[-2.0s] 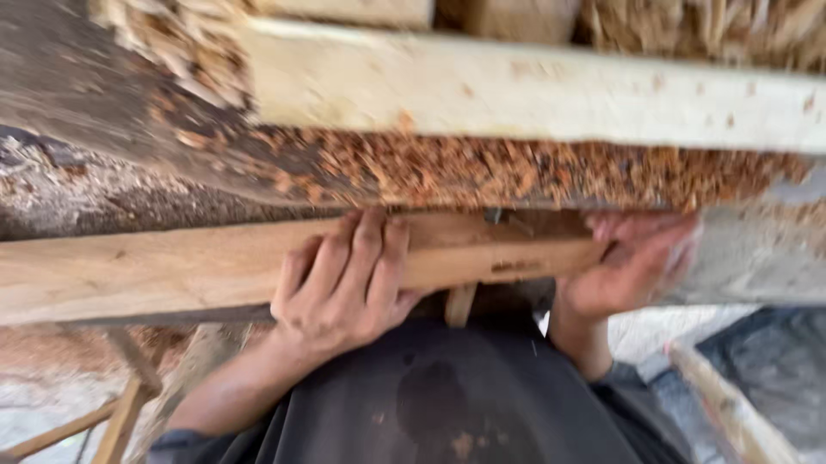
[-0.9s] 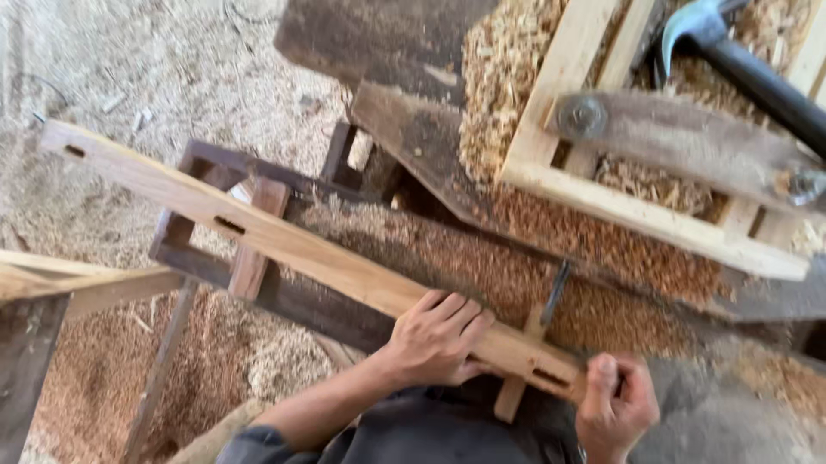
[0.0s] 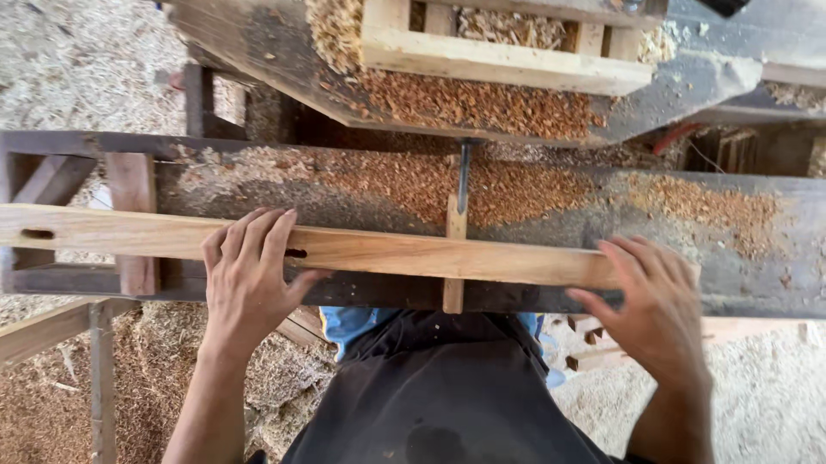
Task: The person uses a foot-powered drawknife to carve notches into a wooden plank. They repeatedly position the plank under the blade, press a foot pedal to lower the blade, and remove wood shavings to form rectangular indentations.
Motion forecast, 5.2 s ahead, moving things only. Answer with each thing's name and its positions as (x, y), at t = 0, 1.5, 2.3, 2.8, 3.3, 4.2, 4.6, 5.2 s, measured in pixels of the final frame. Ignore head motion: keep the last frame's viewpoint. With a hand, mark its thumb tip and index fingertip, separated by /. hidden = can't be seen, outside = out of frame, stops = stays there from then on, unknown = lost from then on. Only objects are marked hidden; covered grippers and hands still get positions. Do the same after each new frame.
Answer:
long wooden plank with slots: (342, 251) (468, 265) (459, 246) (461, 241) (475, 245) (472, 228) (468, 249) (467, 239)
left hand: (325, 276)/(291, 217) (354, 270)/(337, 242) (368, 252)/(358, 232) (369, 249)/(357, 228) (379, 249)/(355, 218) (367, 231)/(352, 215) (369, 253)/(366, 230) (374, 247)/(367, 226)
right hand: (570, 296)/(601, 244) (512, 278)/(534, 250) (508, 259)/(528, 238) (510, 255)/(530, 233) (516, 258)/(534, 229) (512, 236)/(534, 210) (517, 259)/(536, 234) (517, 250)/(538, 229)

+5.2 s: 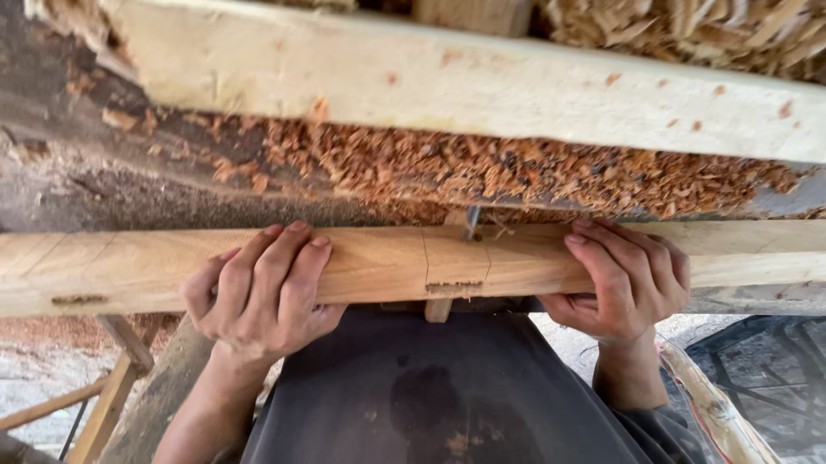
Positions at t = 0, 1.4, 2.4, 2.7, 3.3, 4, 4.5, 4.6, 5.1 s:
long wooden plank with slots: (467, 260) (478, 265) (483, 258) (484, 254) (488, 266) (493, 261) (493, 259) (491, 259) (494, 247)
left hand: (329, 270)/(317, 236) (337, 261)/(327, 239) (344, 247)/(334, 216) (336, 243)/(330, 214) (353, 265)/(343, 238) (353, 261)/(347, 237) (348, 254)/(344, 233) (347, 252)/(344, 231) (354, 248)/(340, 221)
right hand: (535, 266)/(574, 243) (540, 261)/(580, 239) (543, 261)/(582, 245) (544, 260)/(587, 241) (558, 264)/(591, 227) (559, 263)/(595, 241) (554, 261)/(594, 241) (557, 256)/(594, 239) (560, 242)/(604, 204)

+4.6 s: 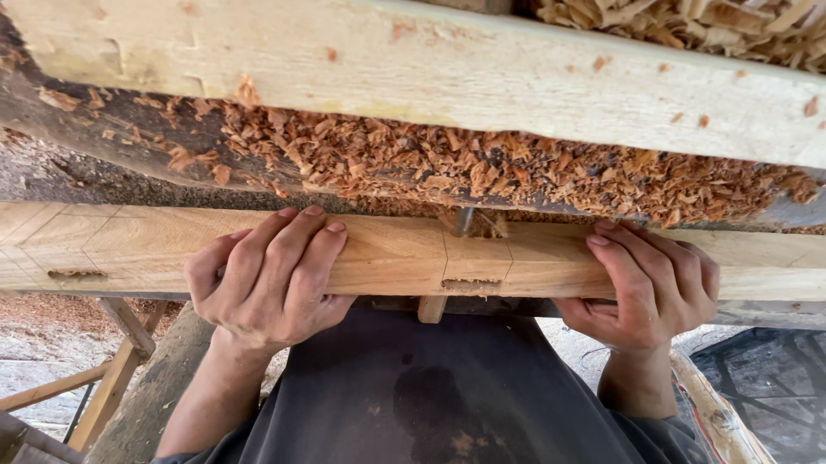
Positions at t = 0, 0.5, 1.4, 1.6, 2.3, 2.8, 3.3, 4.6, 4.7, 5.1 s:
long wooden plank with slots: (485, 260) (489, 248) (491, 265) (491, 265) (499, 260) (501, 243) (482, 244) (452, 248) (450, 256) (455, 242)
left hand: (335, 247)/(333, 226) (343, 244)/(328, 216) (350, 270)/(347, 240) (352, 268)/(346, 240) (344, 261)/(349, 224) (347, 228)/(343, 197) (350, 255)/(317, 235) (306, 226)/(292, 199) (301, 245)/(289, 219) (312, 224)/(286, 186)
right hand: (555, 259)/(595, 243) (559, 244)/(608, 207) (567, 271)/(608, 243) (569, 268)/(613, 247) (581, 261)/(615, 247) (574, 255)/(618, 221) (563, 235)/(598, 206) (525, 260)/(569, 228) (525, 261)/(559, 238) (516, 260)/(564, 234)

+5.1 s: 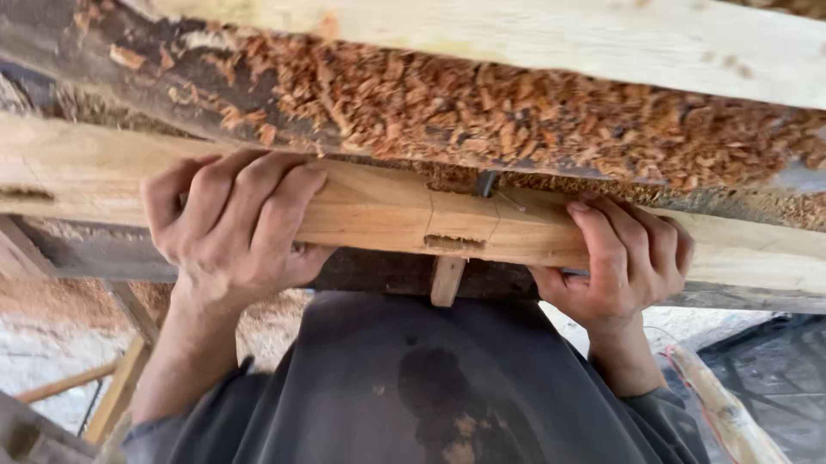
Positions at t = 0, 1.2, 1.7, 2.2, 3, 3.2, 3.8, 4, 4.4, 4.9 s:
long wooden plank with slots: (471, 222) (524, 249) (604, 267) (588, 249) (602, 238) (609, 239) (638, 230) (628, 260) (602, 244) (605, 241)
left hand: (332, 203)/(308, 165) (275, 262)/(161, 229) (384, 267)/(364, 227) (369, 241)/(377, 221) (370, 228)/(382, 207) (369, 223)/(385, 199) (391, 221)/(383, 184) (386, 245)/(386, 212) (377, 232)/(388, 208) (377, 229)/(391, 210)
right hand: (530, 240)/(577, 214) (647, 256)/(697, 249) (501, 287)/(571, 234) (540, 258)/(584, 231) (547, 245)/(590, 224) (551, 240)/(593, 213) (536, 235)/(606, 192) (539, 256)/(590, 214) (548, 257)/(594, 226) (552, 257)/(598, 228)

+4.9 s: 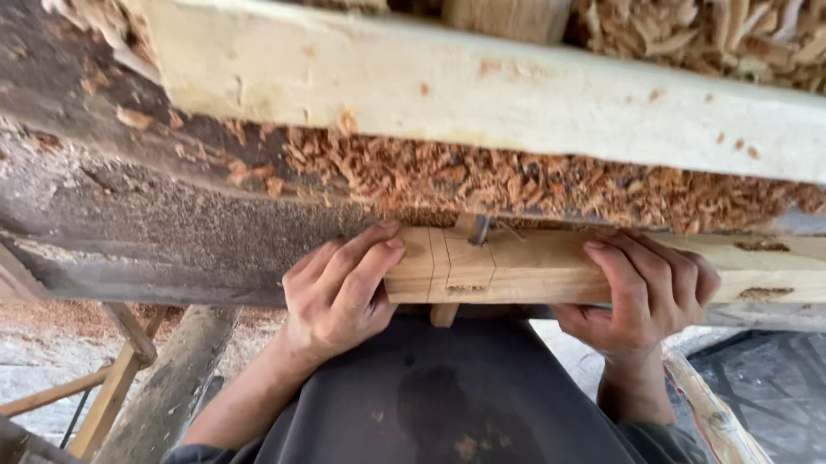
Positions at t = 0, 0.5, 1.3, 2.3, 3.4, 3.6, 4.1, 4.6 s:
long wooden plank with slots: (604, 268) (601, 267) (612, 253) (600, 270) (615, 276) (608, 274) stops
left hand: (376, 254)/(391, 238) (379, 258)/(395, 241) (378, 240)/(391, 216) (394, 252)/(403, 242) (402, 265)/(412, 244) (404, 261)/(415, 247) (404, 256)/(412, 247) (407, 250)/(417, 242)
right hand: (550, 279)/(595, 251) (555, 280)/(596, 252) (556, 263)/(607, 231) (555, 280)/(603, 249) (559, 287)/(607, 245) (561, 290)/(610, 251) (557, 281)/(608, 252) (562, 289)/(612, 251)

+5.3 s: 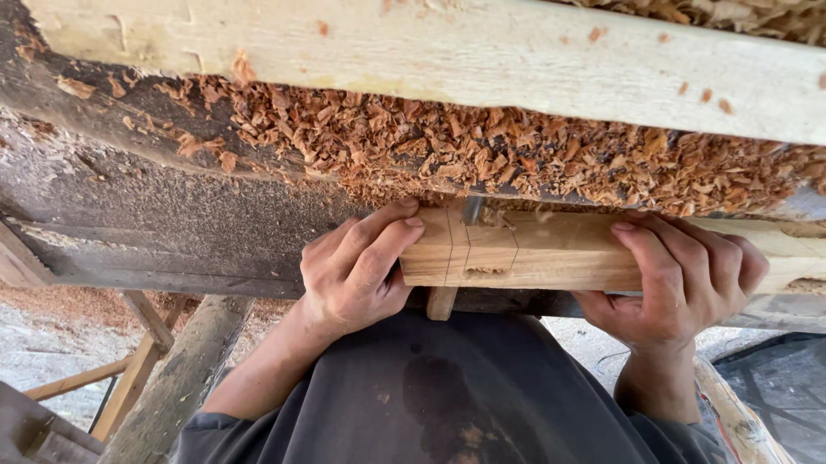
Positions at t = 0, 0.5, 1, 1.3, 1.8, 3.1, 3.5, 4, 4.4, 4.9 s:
long wooden plank with slots: (612, 253) (618, 264) (622, 257) (613, 259) (595, 248) (594, 334) (615, 392) (589, 383) (610, 360) (699, 424)
left hand: (402, 228)/(410, 217) (402, 244)/(410, 217) (403, 235)/(408, 207) (395, 230)/(404, 199) (370, 229)/(371, 198) (367, 279)/(349, 298) (398, 323)/(360, 331) (447, 315)/(433, 287) (470, 399)/(457, 393) (555, 451)/(602, 444)
right hand: (576, 261)/(624, 234) (567, 264)/(629, 221) (570, 259)/(630, 220) (564, 260)/(618, 220) (537, 264)/(598, 219) (486, 291)/(536, 295) (474, 319)/(528, 320) (589, 345)/(569, 292) (596, 340)/(593, 318) (694, 395)/(675, 346)

